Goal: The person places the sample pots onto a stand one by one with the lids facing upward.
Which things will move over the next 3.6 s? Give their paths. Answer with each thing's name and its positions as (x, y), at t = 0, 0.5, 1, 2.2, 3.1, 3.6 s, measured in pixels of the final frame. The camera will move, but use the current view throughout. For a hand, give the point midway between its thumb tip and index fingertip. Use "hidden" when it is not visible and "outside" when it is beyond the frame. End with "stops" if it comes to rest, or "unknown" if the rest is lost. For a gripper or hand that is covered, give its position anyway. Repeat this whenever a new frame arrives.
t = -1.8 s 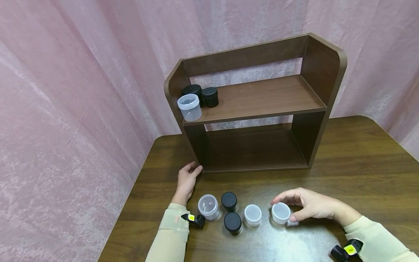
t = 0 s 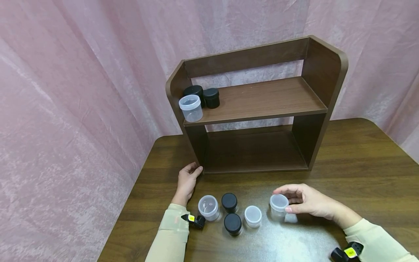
small clear plastic pot: (279, 205) (279, 200) (280, 197) (272, 161) (237, 126) (219, 111)
right hand: (278, 201) (278, 195) (279, 192) (271, 156) (236, 122) (217, 107)

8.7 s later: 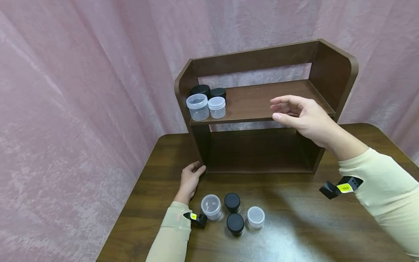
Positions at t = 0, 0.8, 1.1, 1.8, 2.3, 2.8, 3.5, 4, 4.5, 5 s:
small clear plastic pot: (256, 218) (256, 218) (256, 218) (256, 218) (256, 218) (256, 218) (256, 215) (257, 207) (261, 189) (266, 166)
right hand: (269, 111) (322, 154) (323, 160) (290, 179) (263, 198) (252, 215) (252, 211) (254, 204) (258, 187) (263, 163)

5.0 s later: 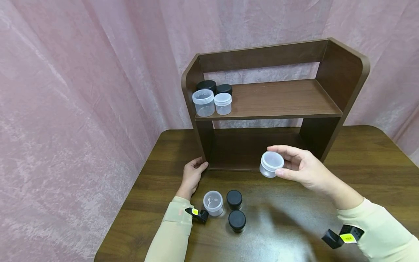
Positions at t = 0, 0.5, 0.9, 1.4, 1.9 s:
small clear plastic pot: (271, 164) (276, 140) (274, 112) (252, 97) (242, 94)
right hand: (269, 161) (275, 136) (272, 108) (250, 92) (240, 88)

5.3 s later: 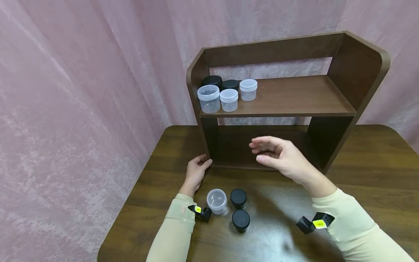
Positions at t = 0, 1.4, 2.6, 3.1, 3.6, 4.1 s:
right hand: (252, 150) (236, 195) (237, 197) (238, 197) (237, 195) (241, 189)

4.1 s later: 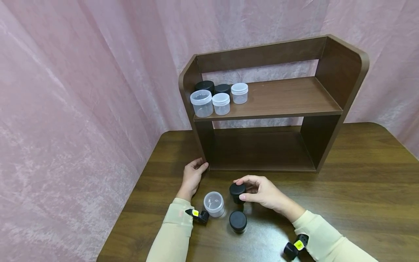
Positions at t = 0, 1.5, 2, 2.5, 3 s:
small black plastic pot: (238, 193) (247, 145) (246, 120) (245, 107) (243, 106)
right hand: (236, 190) (246, 144) (244, 117) (242, 104) (241, 101)

